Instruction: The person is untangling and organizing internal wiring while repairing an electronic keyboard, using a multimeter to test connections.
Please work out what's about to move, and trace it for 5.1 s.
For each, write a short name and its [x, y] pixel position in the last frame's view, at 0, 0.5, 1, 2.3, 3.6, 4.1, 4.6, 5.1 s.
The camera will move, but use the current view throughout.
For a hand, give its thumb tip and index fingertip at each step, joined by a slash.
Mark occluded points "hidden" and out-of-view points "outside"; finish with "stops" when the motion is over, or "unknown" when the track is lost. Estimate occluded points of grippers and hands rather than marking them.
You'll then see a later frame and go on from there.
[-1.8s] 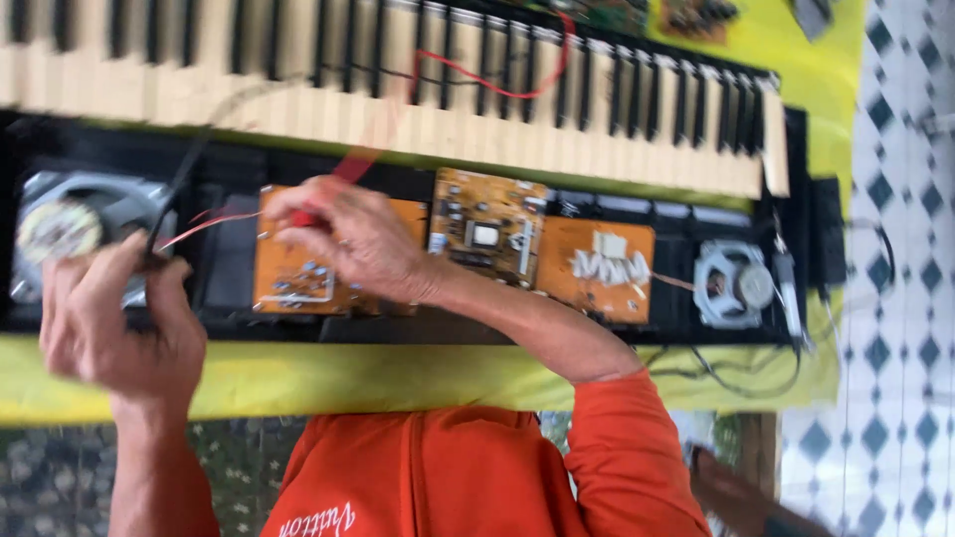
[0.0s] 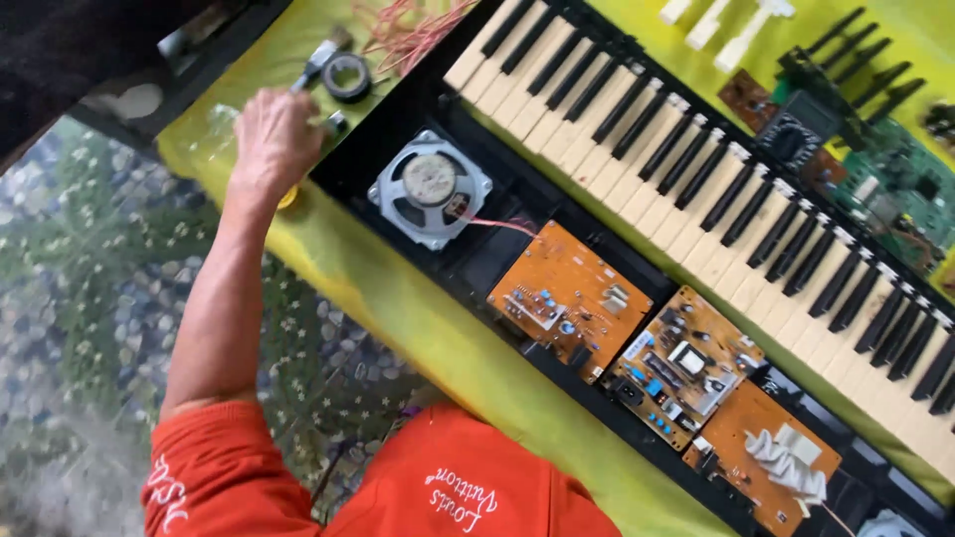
green lighter: [331, 128] [508, 67] outside [444, 248] [513, 233] [518, 228] [535, 244] [521, 221]
pink speaker wire: [500, 224] [500, 224] hidden [490, 227] [533, 233] stops
left hand: [308, 127]/[304, 137] [517, 63]/[510, 25] outside [472, 248]/[472, 233] [536, 232]/[533, 227] [544, 223]/[550, 221] [525, 217]/[534, 229] [519, 216]/[532, 221]

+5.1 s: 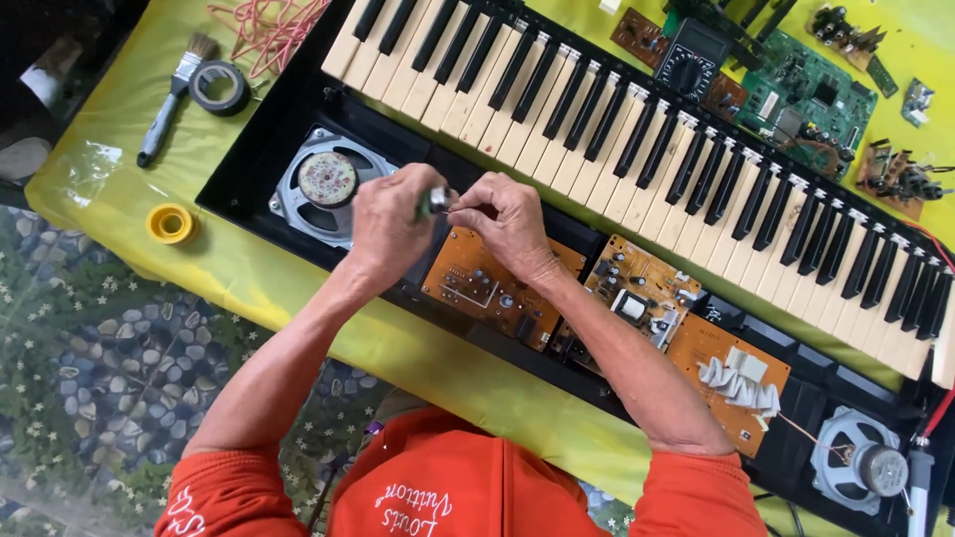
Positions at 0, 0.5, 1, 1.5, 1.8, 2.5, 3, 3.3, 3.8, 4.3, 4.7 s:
green lighter: [431, 201] [405, 207] [418, 223] stops
pink speaker wire: [452, 207] [434, 213] [446, 216] [437, 210] stops
left hand: [430, 197]/[442, 199] [417, 217]/[421, 203] [438, 206]/[431, 224] [445, 232]/[412, 214] [442, 237]/[412, 214] [444, 239]/[417, 217] [441, 236]/[413, 215] [444, 238]/[415, 217] [440, 236]/[410, 217] [446, 240]/[417, 219] [439, 234]/[410, 215]

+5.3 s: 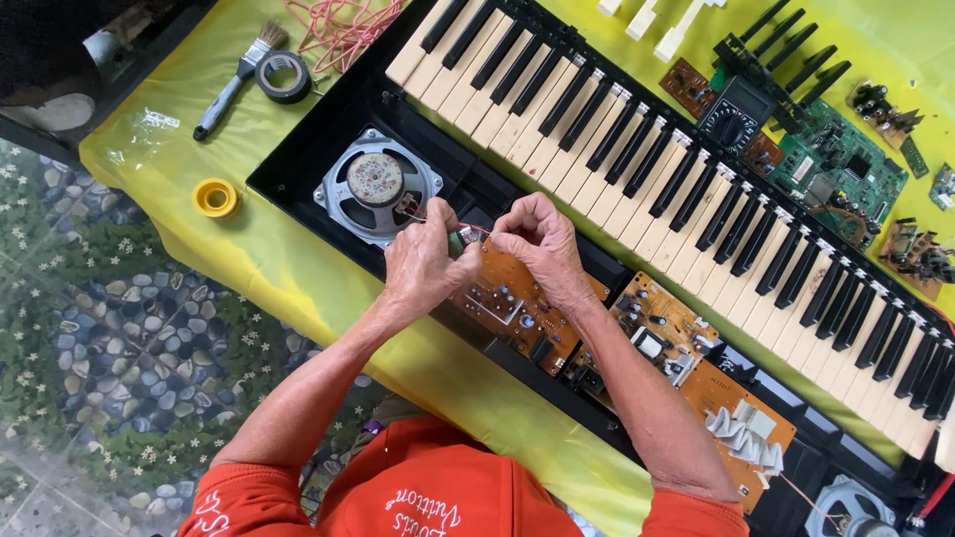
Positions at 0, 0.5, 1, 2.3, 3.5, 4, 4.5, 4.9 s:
green lighter: [460, 240] [453, 233] [453, 234] [449, 240] [455, 239] [388, 195] [243, 122] [250, 139]
pink speaker wire: [476, 227] [476, 227] [477, 227] [470, 226] [473, 229] [455, 223] stops
left hand: [480, 252]/[453, 228] [474, 245]/[452, 216] [482, 241]/[455, 216] [477, 238]/[446, 219] [477, 244]/[449, 216] [409, 186]/[406, 166] [271, 129]/[243, 109] [376, 172]/[387, 175]

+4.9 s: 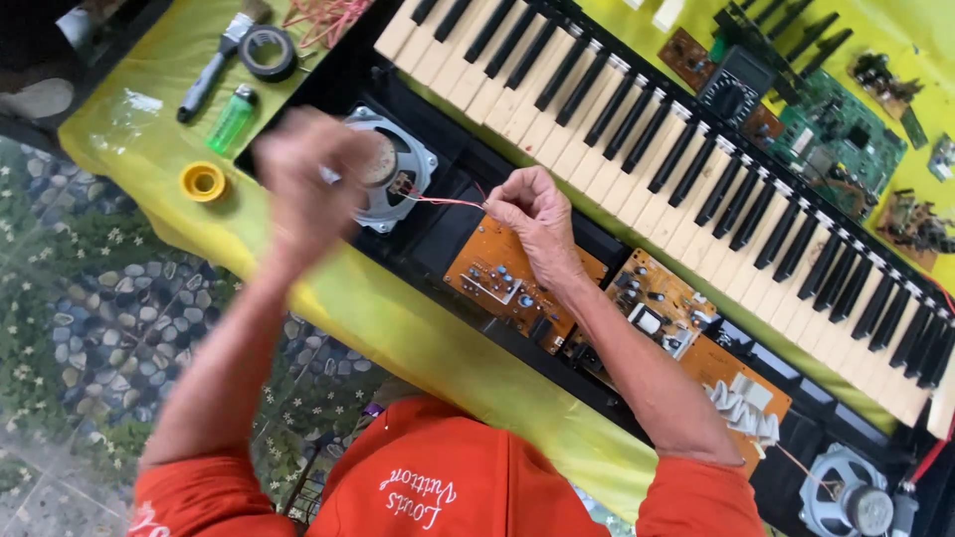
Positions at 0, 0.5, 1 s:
pink speaker wire: [449, 201] [493, 201] [418, 197]
left hand: [366, 151]/[377, 154] [493, 196]/[497, 195] [489, 204]/[486, 201]

